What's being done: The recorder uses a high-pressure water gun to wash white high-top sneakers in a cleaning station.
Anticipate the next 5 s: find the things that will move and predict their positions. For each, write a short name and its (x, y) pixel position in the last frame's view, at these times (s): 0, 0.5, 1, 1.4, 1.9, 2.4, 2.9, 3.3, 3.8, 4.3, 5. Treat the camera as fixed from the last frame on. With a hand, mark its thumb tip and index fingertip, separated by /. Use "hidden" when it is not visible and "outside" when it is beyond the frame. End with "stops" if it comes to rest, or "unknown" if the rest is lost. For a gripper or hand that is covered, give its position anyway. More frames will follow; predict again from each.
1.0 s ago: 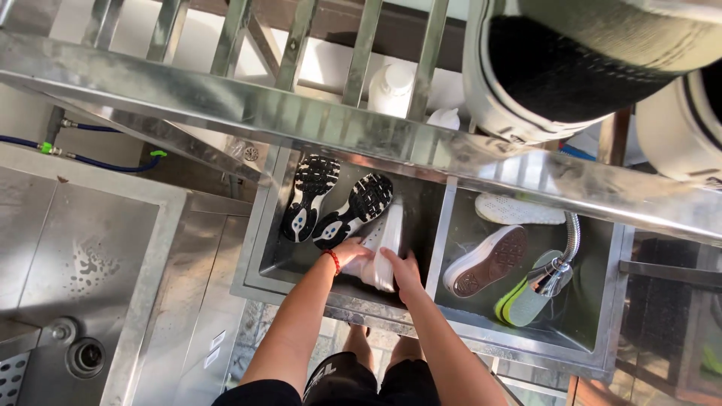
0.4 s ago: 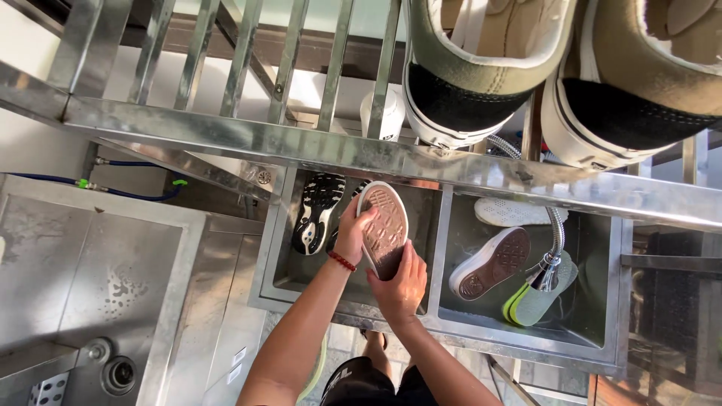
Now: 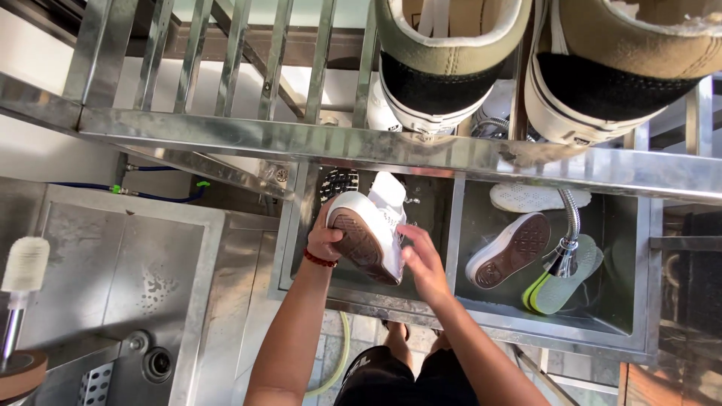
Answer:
white high-top sneaker: (369, 231) (379, 237) (380, 239) (361, 238) (382, 231) (388, 229) (376, 228) (366, 238) (365, 246) (369, 258) (392, 280)
left hand: (337, 231)/(355, 196) (365, 250)/(388, 212) (355, 253)/(380, 221) (320, 215)/(345, 187) (390, 242)/(358, 204) (390, 246)/(370, 204) (357, 246)/(352, 190) (348, 254)/(340, 206) (345, 249)/(340, 214) (371, 298)/(345, 236) (410, 300)/(378, 264)
right hand: (403, 256)/(399, 233) (409, 246)/(405, 221) (395, 266)/(398, 239) (403, 257)/(417, 237) (394, 253)/(398, 256) (398, 252)/(401, 251) (410, 230)/(405, 215) (463, 187)/(455, 190) (445, 228)/(434, 197) (390, 244)/(382, 222) (417, 230)/(414, 212)

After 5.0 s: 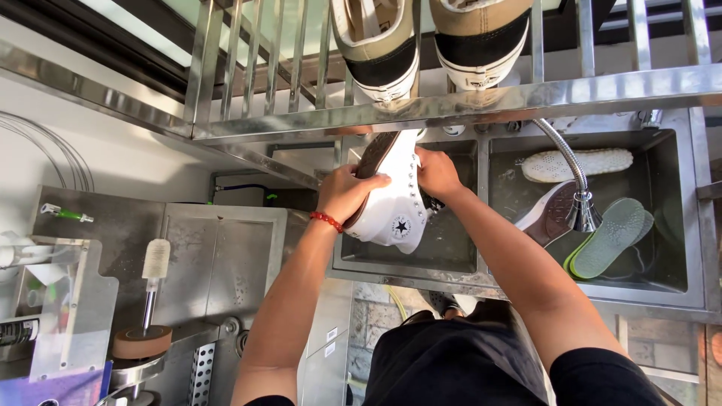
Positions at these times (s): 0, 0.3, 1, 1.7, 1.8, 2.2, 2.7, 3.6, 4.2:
white high-top sneaker: (390, 194) (389, 203) (346, 214) (335, 224) (334, 224) (324, 228) (334, 216) (290, 234) (304, 278)
left hand: (388, 181)/(373, 177) (381, 187)/(372, 191) (317, 203)/(335, 203) (340, 242)/(303, 230) (336, 237)/(299, 232) (333, 240)/(291, 237) (351, 243)/(308, 229) (308, 264)/(296, 234) (339, 321)/(312, 277)
right hand: (407, 164)/(402, 152) (417, 172)/(415, 164) (423, 176)/(422, 179) (397, 160)/(371, 157) (383, 160)/(367, 154) (353, 162)/(335, 142) (402, 220)/(408, 196) (424, 218)/(415, 216) (446, 216)/(443, 201)

